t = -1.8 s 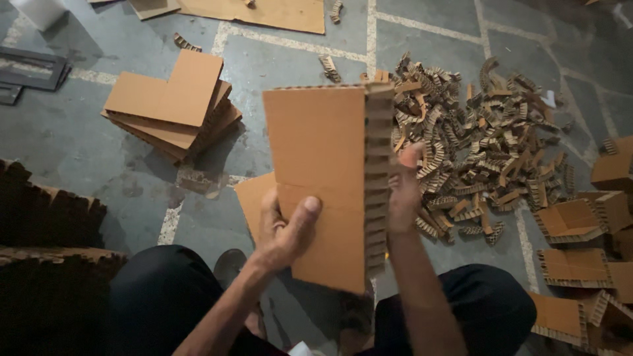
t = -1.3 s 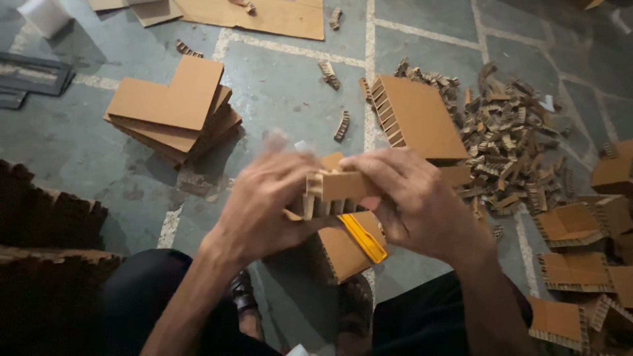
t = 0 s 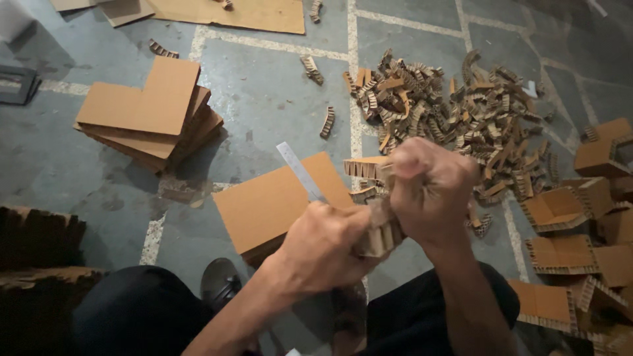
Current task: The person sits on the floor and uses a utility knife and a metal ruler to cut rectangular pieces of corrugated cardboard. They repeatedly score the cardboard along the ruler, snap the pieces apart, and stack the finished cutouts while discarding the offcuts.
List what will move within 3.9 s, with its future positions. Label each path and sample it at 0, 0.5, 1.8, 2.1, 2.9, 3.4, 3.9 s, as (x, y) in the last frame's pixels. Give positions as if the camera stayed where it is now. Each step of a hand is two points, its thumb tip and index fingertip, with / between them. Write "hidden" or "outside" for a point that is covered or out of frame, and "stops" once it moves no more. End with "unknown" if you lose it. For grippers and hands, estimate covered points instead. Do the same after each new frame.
scored honeycomb cardboard piece: (376, 210) (364, 216) (367, 210) (366, 202) (353, 203) (346, 217) (370, 183)
curved honeycomb cardboard strip: (390, 178) (367, 185) (411, 85) (316, 153) (229, 144) stops
torn honeycomb cardboard strip: hidden hidden (431, 157) (436, 164) (545, 60) hidden hidden
left hand: (384, 252)/(376, 227) (373, 252)/(363, 222) (353, 261)/(357, 211) (338, 247)/(343, 210) (314, 246)/(315, 216) (343, 250)/(327, 187) (344, 234)/(344, 186)
right hand: (404, 142)/(403, 175) (373, 221)/(400, 181) (445, 139)/(447, 171) (475, 184)/(434, 144) (513, 109)/(571, 85) (343, 262)/(346, 179) (424, 181)/(418, 160)

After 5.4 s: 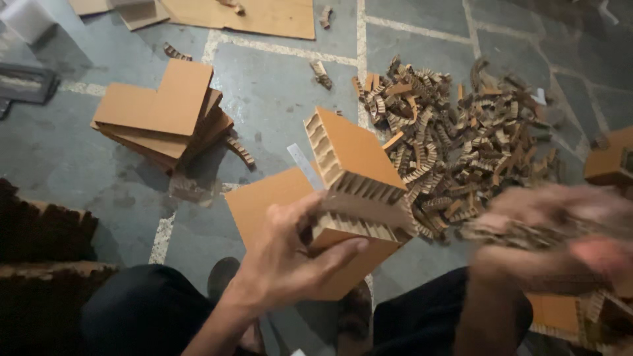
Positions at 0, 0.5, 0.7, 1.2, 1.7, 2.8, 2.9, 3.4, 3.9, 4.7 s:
scored honeycomb cardboard piece: (358, 203) (365, 161) (259, 125) (159, 241) (138, 200) (160, 229) stops
yellow utility knife: (362, 239) (362, 239) (362, 239) (362, 239) (362, 239) (362, 239) (350, 220) (337, 206) (312, 193) (354, 261)
left hand: (364, 246)/(361, 204) (320, 232)/(288, 122) (189, 185)/(125, 52) (123, 185)/(101, 169) (147, 303)/(126, 293) (279, 218)/(259, 156) (289, 236)/(272, 159) (288, 235)/(274, 169) (291, 234)/(277, 169) (299, 232)/(278, 167)
right hand: (583, 211)/(585, 209) (428, 149)/(435, 111) (368, 162)/(358, 116) (176, 219)/(183, 196) (166, 225)/(181, 209) (338, 226)/(354, 200) (343, 227)/(358, 203) (339, 213)/(340, 189) (311, 195)/(307, 173) (354, 260)/(351, 242)

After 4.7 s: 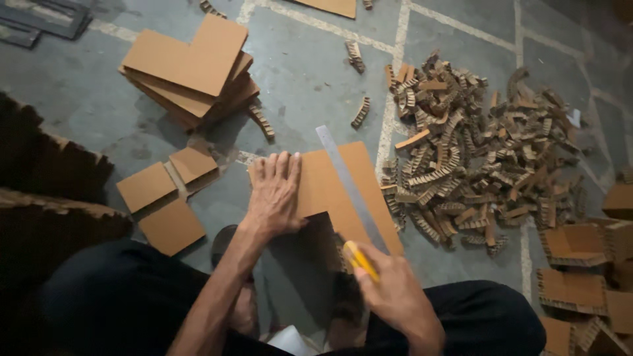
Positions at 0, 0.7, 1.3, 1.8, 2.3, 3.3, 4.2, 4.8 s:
metal ruler: (353, 193) (333, 203) stops
yellow utility knife: (361, 262) (370, 279) stops
left hand: (306, 222)/(295, 152) (328, 234)/(316, 159) stops
right hand: (361, 261)/(360, 241) (355, 277)/(366, 266) (356, 275)/(359, 261) stops

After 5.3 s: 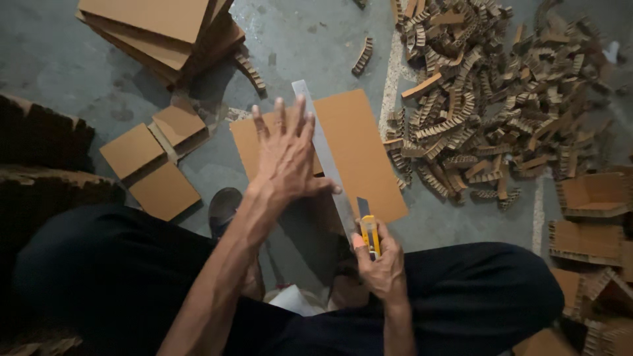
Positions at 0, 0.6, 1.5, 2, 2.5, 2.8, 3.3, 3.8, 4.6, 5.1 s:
metal ruler: (325, 163) (326, 172) (326, 172) (326, 172) (326, 172) (326, 172) (363, 159) stops
yellow utility knife: (370, 235) (361, 187) (330, 127) (357, 201) (388, 295) (377, 260) (408, 264) (340, 150) (335, 147) (352, 196)
left hand: (336, 197)/(308, 111) (329, 197)/(306, 116) (322, 191)/(307, 120) (329, 201)/(305, 116) (330, 201)/(304, 113) (329, 199)/(303, 112) (308, 192)/(289, 117) stops
right hand: (356, 237)/(359, 223) (357, 191)/(364, 166) (327, 129)/(327, 116) (352, 202)/(346, 184) (381, 293)/(379, 265) (356, 252)/(367, 254) (397, 240)/(407, 242) (334, 153)/(342, 126) (342, 153)/(334, 139) (355, 201)/(342, 183)

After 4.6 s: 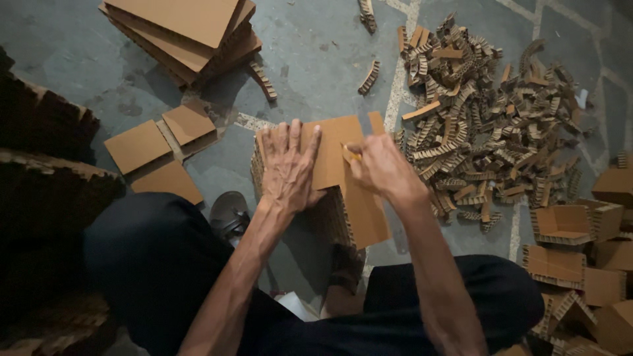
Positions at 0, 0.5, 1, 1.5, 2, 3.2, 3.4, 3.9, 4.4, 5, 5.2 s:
L-shaped honeycomb cardboard piece: (334, 166) (334, 166) (334, 166) (334, 166) (334, 166) (334, 166) (334, 166) (334, 166) (340, 160) (339, 184) (333, 183)
yellow utility knife: (353, 153) (369, 199) (375, 231) (382, 251) (372, 270) (341, 153) (342, 149) (349, 180) (414, 250) (384, 277) (378, 279)
left hand: (327, 190)/(316, 125) (323, 190)/(316, 125) (321, 190)/(315, 124) (323, 190)/(317, 125) (324, 190)/(316, 126) (320, 193)/(307, 124) (319, 194)/(308, 125) (323, 192)/(309, 124) (323, 188)/(308, 117) (347, 256)/(300, 180) (346, 292)/(324, 203)
right hand: (360, 159)/(352, 146) (372, 203)/(360, 187) (377, 237)/(369, 216) (382, 258)/(377, 235) (367, 274)/(373, 255) (336, 152)/(342, 130) (337, 151)/(342, 128) (353, 185)/(352, 176) (399, 238)/(419, 233) (386, 249)/(390, 245) (382, 252)/(378, 249)

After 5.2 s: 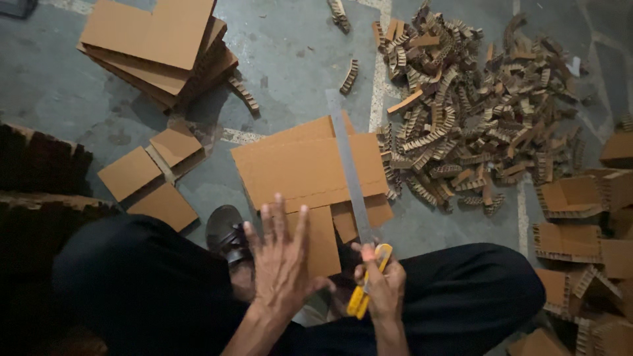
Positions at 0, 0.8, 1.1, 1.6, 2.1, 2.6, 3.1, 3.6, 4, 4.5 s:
metal ruler: (349, 168) (322, 152) (322, 152) (322, 152) (322, 152) (322, 152) (338, 182) (328, 183) stops
yellow utility knife: (370, 278) (334, 179) (332, 176) (335, 178) (347, 227) (375, 238) (368, 229) (364, 235) stops
left hand: (334, 295)/(301, 208) (326, 288)/(314, 219) (328, 295)/(313, 221) (329, 286)/(313, 223) (327, 284)/(312, 224) (330, 281)/(311, 211) (333, 205)/(307, 138) stops
right hand: (370, 250)/(367, 248) (323, 161)/(333, 147) (323, 163)/(327, 153) (325, 166)/(327, 153) (336, 215)/(335, 196) (365, 231)/(374, 218) (352, 222)/(361, 212) (347, 229)/(354, 219) stops

